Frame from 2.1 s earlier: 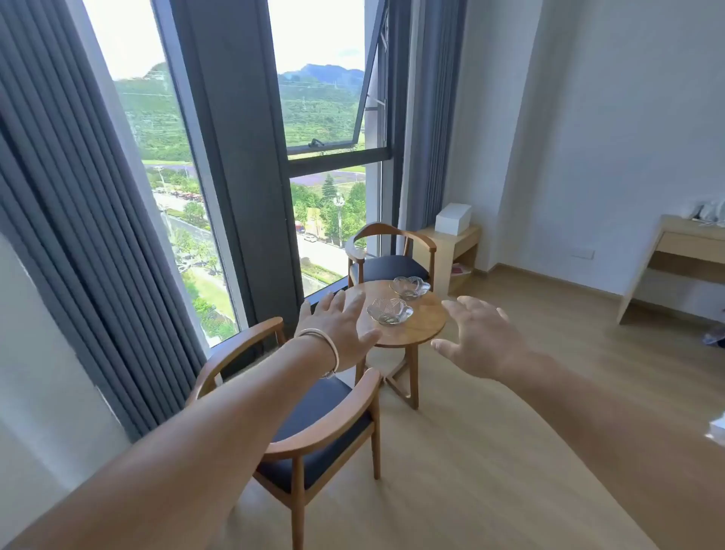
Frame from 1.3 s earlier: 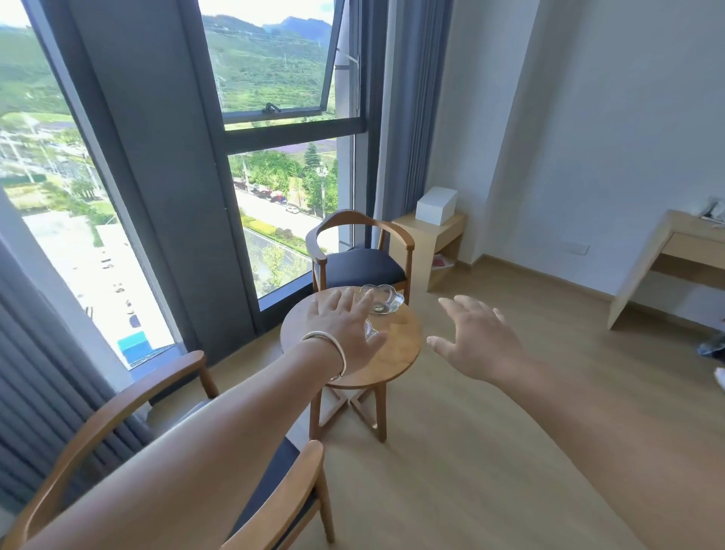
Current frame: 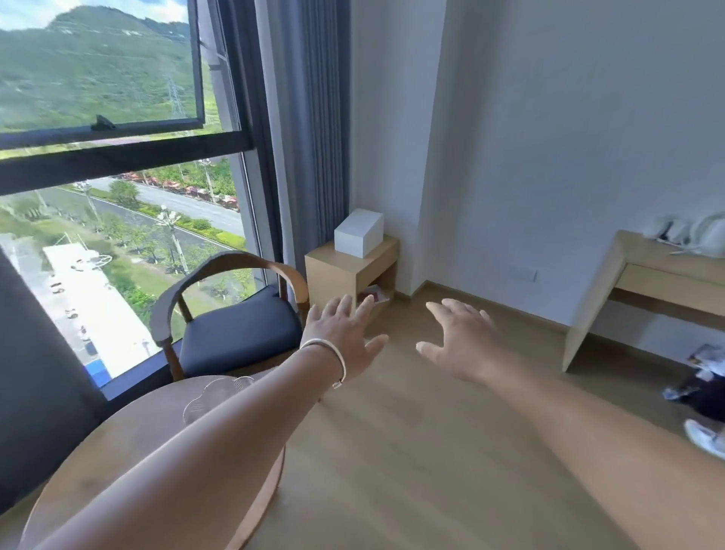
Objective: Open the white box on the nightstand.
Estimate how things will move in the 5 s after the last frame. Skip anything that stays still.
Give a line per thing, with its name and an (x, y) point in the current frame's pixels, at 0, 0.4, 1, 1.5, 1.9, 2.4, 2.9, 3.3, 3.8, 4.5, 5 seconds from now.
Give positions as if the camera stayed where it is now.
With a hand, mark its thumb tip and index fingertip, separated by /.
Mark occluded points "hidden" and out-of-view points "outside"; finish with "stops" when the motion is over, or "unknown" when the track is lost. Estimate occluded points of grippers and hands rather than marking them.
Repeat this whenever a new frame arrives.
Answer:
left hand: (385, 333)/(370, 290) (410, 267)/(399, 241) (473, 228)/(459, 211) (492, 209)/(480, 196) (479, 188)/(469, 178) (452, 183)/(442, 173) (433, 173)/(421, 164) (405, 177)/(392, 170) (359, 177)/(346, 172) (353, 196)/(341, 196) (361, 227)/(355, 238)
right hand: (416, 340)/(431, 298) (436, 275)/(444, 248) (490, 227)/(490, 209) (503, 210)/(504, 196) (493, 190)/(493, 179) (463, 183)/(460, 173) (442, 167)/(436, 159) (413, 171)/(406, 164) (369, 170)/(362, 164) (359, 186)/(352, 182) (357, 207)/(351, 205)

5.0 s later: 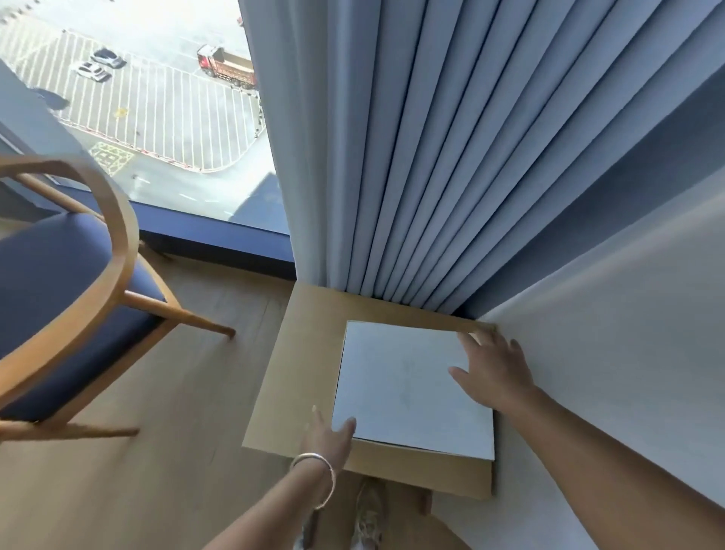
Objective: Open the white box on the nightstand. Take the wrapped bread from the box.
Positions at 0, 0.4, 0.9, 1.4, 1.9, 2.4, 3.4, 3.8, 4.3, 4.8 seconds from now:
white box lid: (413, 387) (411, 390) (413, 388) (418, 390) (365, 354) (295, 348) (282, 375) (293, 373) (282, 378) (282, 378)
left hand: (350, 422)/(316, 412) (419, 424)/(413, 440) (413, 416)/(409, 437) (410, 418)/(406, 436) (331, 377)/(329, 387) (244, 358)/(246, 360) (251, 374)/(233, 366) (260, 380)/(242, 365) (270, 382)/(256, 334) (332, 388)/(322, 321)
right hand: (448, 359)/(461, 325) (432, 351)/(443, 321) (416, 362)/(432, 328) (416, 357)/(439, 321) (388, 346)/(430, 333) (305, 365)/(347, 358) (261, 407)/(320, 392) (275, 414)/(324, 387) (291, 414)/(316, 364) (382, 424)/(424, 370)

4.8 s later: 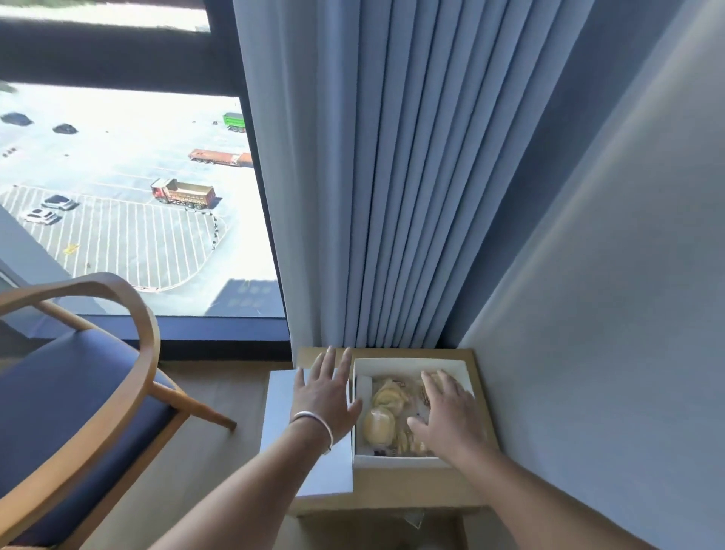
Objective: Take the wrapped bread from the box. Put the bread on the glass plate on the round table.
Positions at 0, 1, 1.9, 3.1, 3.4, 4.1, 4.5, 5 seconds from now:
wrapped pale yellow bread: (379, 428) (379, 428) (392, 426) outside outside hidden hidden hidden
wrapped bread with brown label: (428, 391) (433, 389) (429, 382) outside outside hidden hidden hidden
left hand: (363, 392)/(346, 343) (404, 428)/(391, 394) (398, 422)/(403, 383) outside unknown
right hand: (406, 412)/(425, 365) (422, 403)/(431, 370) (426, 393)/(426, 368) outside outside unknown

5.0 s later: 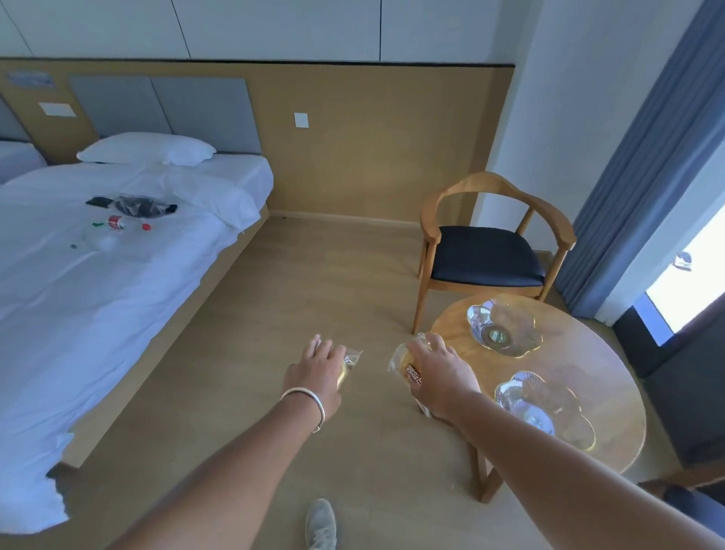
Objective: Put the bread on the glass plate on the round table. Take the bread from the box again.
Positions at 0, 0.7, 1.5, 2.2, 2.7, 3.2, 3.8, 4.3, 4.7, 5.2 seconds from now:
wrapped pale yellow bread: (341, 369) (339, 248) (440, 211) (525, 259) (491, 304) (488, 311) (492, 308) (492, 308) hidden hidden
wrapped bread with brown label: (410, 367) (386, 256) (475, 232) (543, 295) (496, 328) (488, 337) (489, 340) (489, 340) hidden hidden
left hand: (330, 384)/(339, 348) (334, 258)/(341, 236) (434, 222)/(444, 204) (511, 268)/(542, 257) (480, 300)/(504, 308) (483, 319)/(502, 321) (522, 296)/(551, 296) (589, 333)/(645, 342) (537, 427)/(606, 466) outside
right hand: (413, 375)/(409, 343) (388, 262)/(386, 241) (473, 232)/(481, 220) (535, 287)/(555, 285) (491, 314)/(512, 324) (486, 321)/(505, 337) (520, 311)/(551, 327) (574, 356)/(618, 393) (480, 455)/(498, 530) outside

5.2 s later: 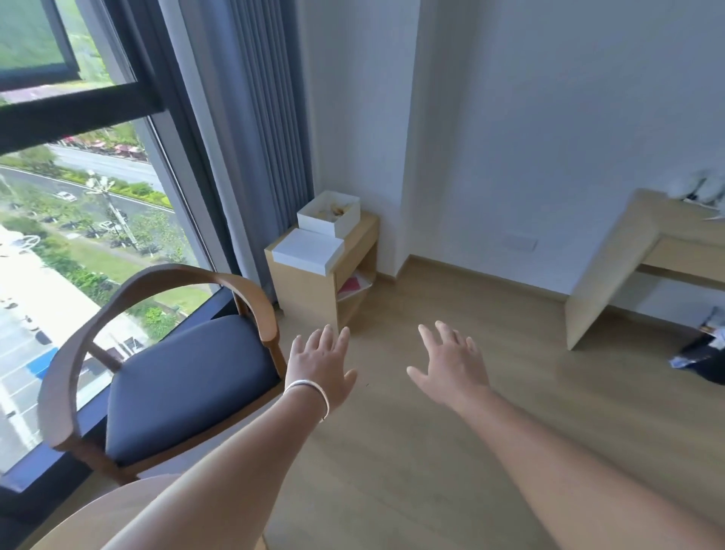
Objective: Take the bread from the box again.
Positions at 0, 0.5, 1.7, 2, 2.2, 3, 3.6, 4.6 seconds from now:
wrapped yellow bread: hidden hidden (321, 215) (321, 215) (321, 215) (321, 215) (321, 214) (311, 197)
wrapped golden bread with brown label: hidden hidden hidden hidden hidden (334, 224) (334, 224) (330, 202)
left hand: (357, 364)/(344, 321) (378, 286)/(369, 255) (378, 184)/(368, 169) (370, 177)/(360, 164) (366, 176)/(356, 165) (319, 191)/(306, 187) (323, 217)/(310, 212) (307, 200)/(304, 200)
right hand: (407, 363)/(423, 321) (413, 296)/(424, 266) (408, 178)/(410, 164) (408, 170)/(411, 157) (401, 168)/(403, 157) (344, 177)/(337, 171) (339, 214)/(328, 214) (336, 200)/(320, 201)

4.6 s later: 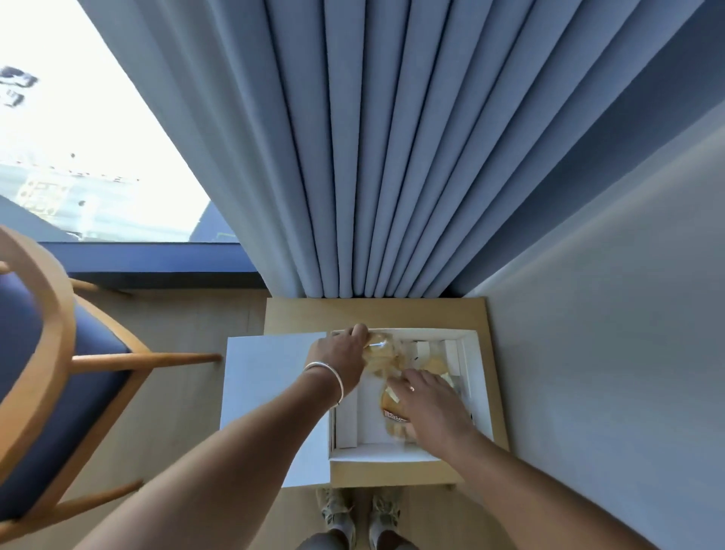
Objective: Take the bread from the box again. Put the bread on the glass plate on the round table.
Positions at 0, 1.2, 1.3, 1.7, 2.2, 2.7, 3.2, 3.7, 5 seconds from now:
wrapped yellow bread: (379, 350) outside outside outside outside hidden hidden hidden outside
wrapped golden bread with brown label: (399, 405) outside outside outside outside outside hidden hidden outside
left hand: (360, 349)/(360, 337) outside outside outside unknown
right hand: (417, 417)/(389, 375) outside outside outside outside unknown

